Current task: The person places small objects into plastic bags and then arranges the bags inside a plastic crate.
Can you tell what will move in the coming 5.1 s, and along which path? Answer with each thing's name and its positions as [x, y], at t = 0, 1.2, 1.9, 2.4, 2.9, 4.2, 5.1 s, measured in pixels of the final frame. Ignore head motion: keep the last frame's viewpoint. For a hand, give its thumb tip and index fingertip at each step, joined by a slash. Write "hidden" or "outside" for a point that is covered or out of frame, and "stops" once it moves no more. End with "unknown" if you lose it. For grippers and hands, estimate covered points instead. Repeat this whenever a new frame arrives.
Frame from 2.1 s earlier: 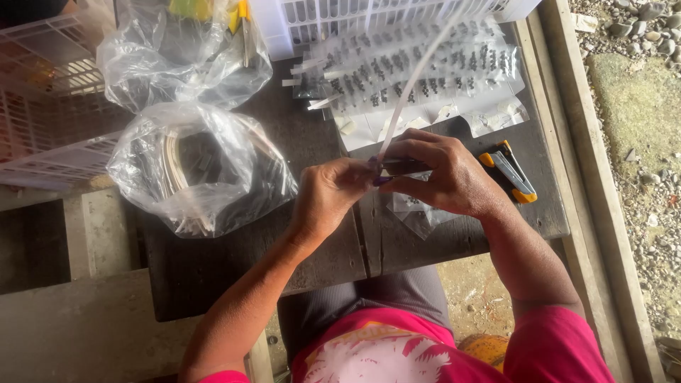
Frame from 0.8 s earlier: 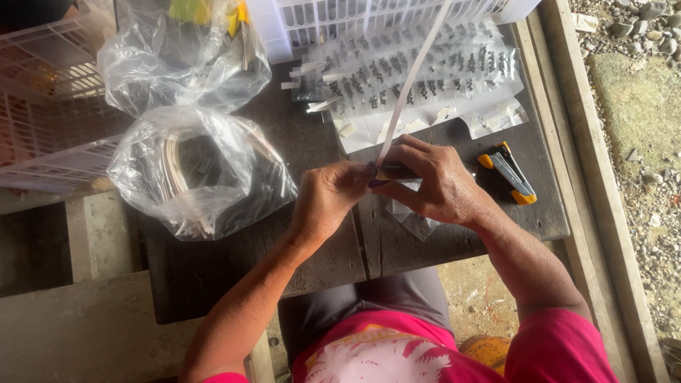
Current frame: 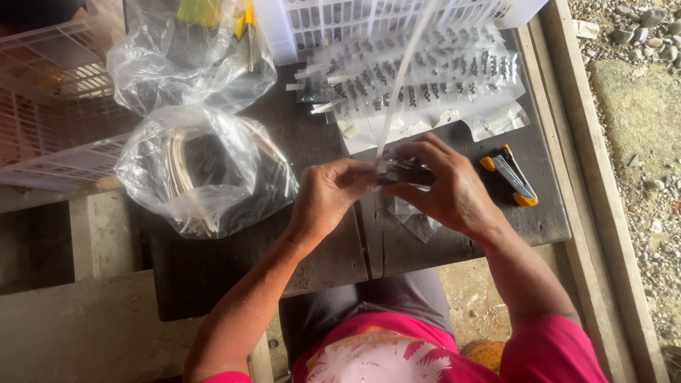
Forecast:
purple and metal stapler: [402, 173] [384, 249] stops
long white strip with packets attached: [397, 91] [356, 92] [357, 92] [350, 85] [366, 85] [367, 93] [362, 86]
small clear packet of dark pieces: hidden [404, 162] [394, 146] [403, 154] [374, 157] [368, 171] [370, 165]
left hand: [383, 178]/[382, 171] [375, 172]/[369, 160] [359, 152]/[364, 148] [353, 150]/[362, 147] [371, 163]/[375, 159] [373, 165]/[370, 161] [371, 161]/[368, 160]
right hand: [386, 187]/[395, 156] [391, 172]/[399, 176] [389, 175]/[389, 161] [407, 140]/[408, 135] [376, 138]/[375, 132] [368, 150]/[365, 145] [392, 130]/[385, 133]

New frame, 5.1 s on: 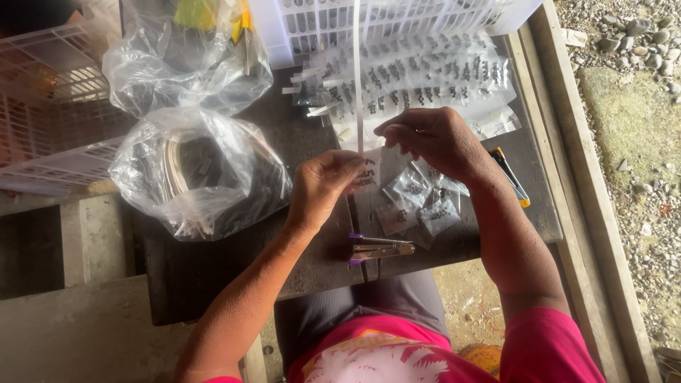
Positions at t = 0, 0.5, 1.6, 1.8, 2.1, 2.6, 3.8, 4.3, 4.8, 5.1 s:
purple and metal stapler: [381, 248] [381, 248] [381, 248] [381, 248] [375, 256] [441, 157] [411, 143] [410, 158] [399, 168] [396, 168]
long white strip with packets attached: [359, 89] [360, 94] [361, 89] [360, 79] [360, 79] [363, 88] [371, 89] [373, 85] [404, 84] [404, 87]
right hand: [388, 132]/[382, 135] [368, 150]/[367, 145] [389, 151]/[391, 142] [366, 253]/[374, 223] [363, 274]/[370, 237] [413, 183]/[419, 143] [382, 153]/[386, 153] [396, 179]/[392, 150] [381, 193]/[379, 155] [379, 189]/[380, 161]

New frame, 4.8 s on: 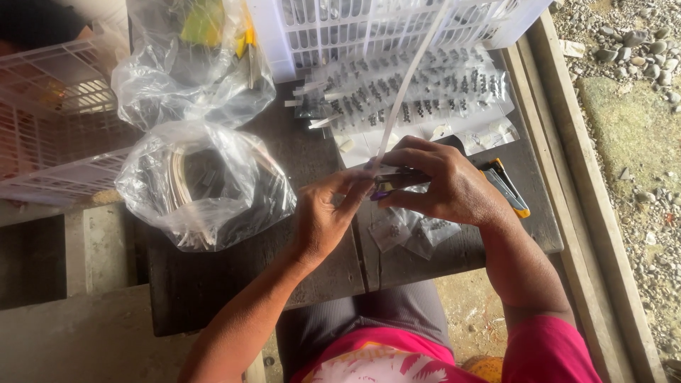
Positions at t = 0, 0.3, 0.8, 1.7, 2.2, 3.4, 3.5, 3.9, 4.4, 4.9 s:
purple and metal stapler: [396, 181] [393, 180] [390, 180] [387, 179] [392, 245] [357, 255] stops
long white strip with packets attached: [400, 100] [400, 102] [411, 105] [412, 113] [362, 104] [354, 107] [353, 106] [360, 101] [369, 103] [370, 106]
small clear packet of dark pieces: hidden hidden hidden hidden [367, 174] [372, 182] [368, 183] [368, 187] [373, 192] hidden
small clear packet of dark pieces: hidden hidden hidden hidden hidden [441, 177] [424, 178] [395, 174] [389, 168] [387, 172]
left hand: [373, 181]/[376, 176] [370, 181]/[374, 174] [367, 181]/[373, 176] [366, 183]/[372, 175] [354, 172]/[355, 167] [365, 171]/[361, 162] [361, 174]/[359, 166] [364, 176]/[361, 169] [376, 186]/[374, 174] [376, 191]/[374, 176]
right hand: [378, 205]/[377, 168] [377, 201]/[377, 174] [372, 195]/[378, 185] [368, 193]/[378, 185] [371, 253]/[381, 222] [451, 175]/[452, 177] [436, 170]/[437, 171] [390, 167]/[394, 169] [384, 156]/[380, 155] [393, 163]/[386, 157]

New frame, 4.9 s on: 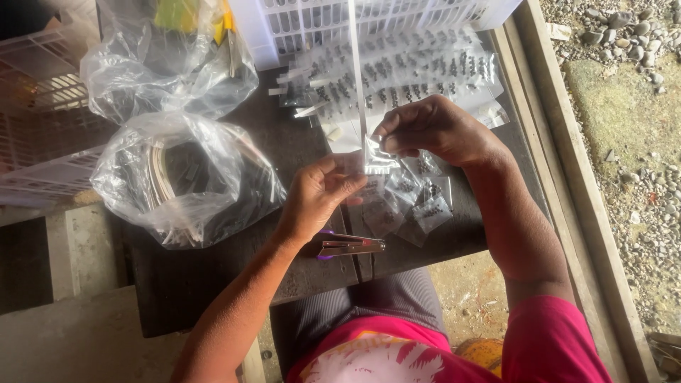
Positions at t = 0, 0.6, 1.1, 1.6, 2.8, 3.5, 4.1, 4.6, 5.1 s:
yellow and black stapler: [496, 170] [496, 170] [496, 170] [496, 170] [496, 170] [496, 170] [448, 169] [399, 164] [391, 167]
long white strip with packets attached: [360, 89] [353, 91] [356, 96] [357, 98] [354, 97] [351, 96] [355, 88] [375, 129] [387, 90]
small clear packet of dark pieces: [379, 157] [369, 161] [369, 167] [368, 169] [366, 172] [369, 167] [369, 167] [361, 166] [356, 174]
right hand: [385, 148]/[378, 142] [371, 144]/[372, 137] [368, 154]/[373, 133] [363, 157]/[367, 152] [361, 157]/[361, 152] [467, 150]/[485, 127] [422, 190]/[425, 150] [387, 186]/[382, 145] [379, 188]/[372, 148]

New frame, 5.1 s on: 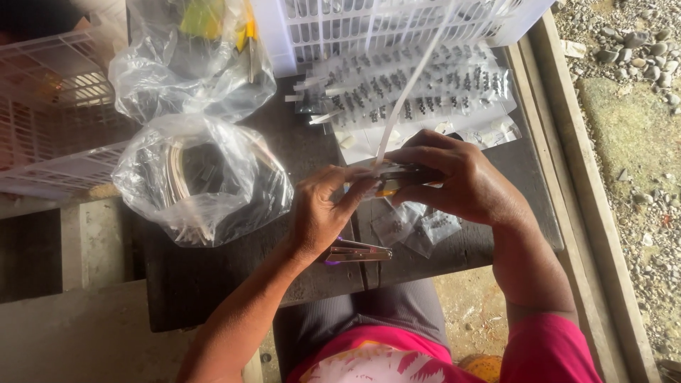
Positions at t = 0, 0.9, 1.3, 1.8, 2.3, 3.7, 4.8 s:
yellow and black stapler: [404, 178] [397, 180] [396, 178] [394, 181] [392, 181] [284, 276] [522, 199]
long white strip with packets attached: [402, 102] [414, 107] [422, 113] [443, 122] [412, 134] [297, 115] [378, 98]
small clear packet of dark pieces: [368, 183] hidden hidden hidden hidden [321, 167] [392, 179]
left hand: [377, 182]/[376, 175] [378, 184]/[379, 180] [378, 183]/[378, 182] [378, 181]/[377, 182] [377, 185]/[377, 182] [305, 175]/[305, 157] [389, 174]/[388, 165]
right hand: [390, 198]/[385, 158] [383, 196]/[383, 174] [383, 193]/[387, 177] [378, 193]/[386, 182] [380, 189]/[386, 190] [292, 251]/[301, 242] [408, 206]/[414, 195]

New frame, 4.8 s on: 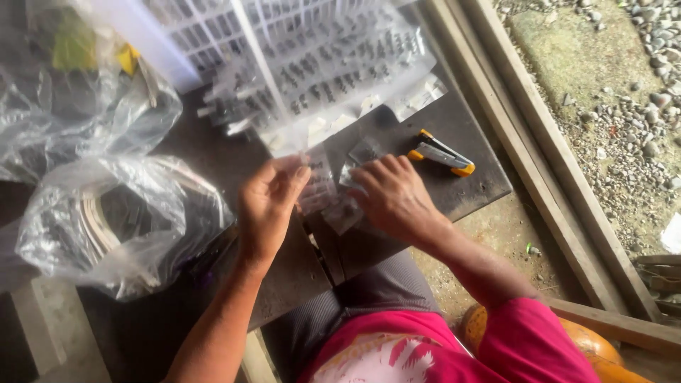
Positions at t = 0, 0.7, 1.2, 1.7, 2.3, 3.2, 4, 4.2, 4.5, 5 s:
long white strip with packets attached: [272, 90] [249, 89] [272, 94] [296, 90] [274, 96] [257, 88] [281, 92] [278, 94] stops
small clear packet of dark pieces: [315, 170] [300, 172] [302, 173] [313, 180] hidden hidden hidden hidden hidden hidden
small clear packet of dark pieces: [364, 157] [311, 148] [328, 156] [312, 164] [304, 165] [292, 158] [305, 169] stops
left hand: [309, 167]/[308, 157] [288, 167]/[288, 160] [303, 168]/[300, 159] [329, 186]/[323, 165] [296, 168]/[297, 162] [278, 164]/[280, 155] [289, 165]/[299, 164] [304, 172]/[305, 165] stops
right hand: [346, 191]/[350, 179] [313, 146]/[316, 154] [312, 144]/[307, 137] [297, 151]/[294, 145] [304, 144]/[297, 128] [316, 168]/[300, 141] [290, 154]/[298, 158] stops

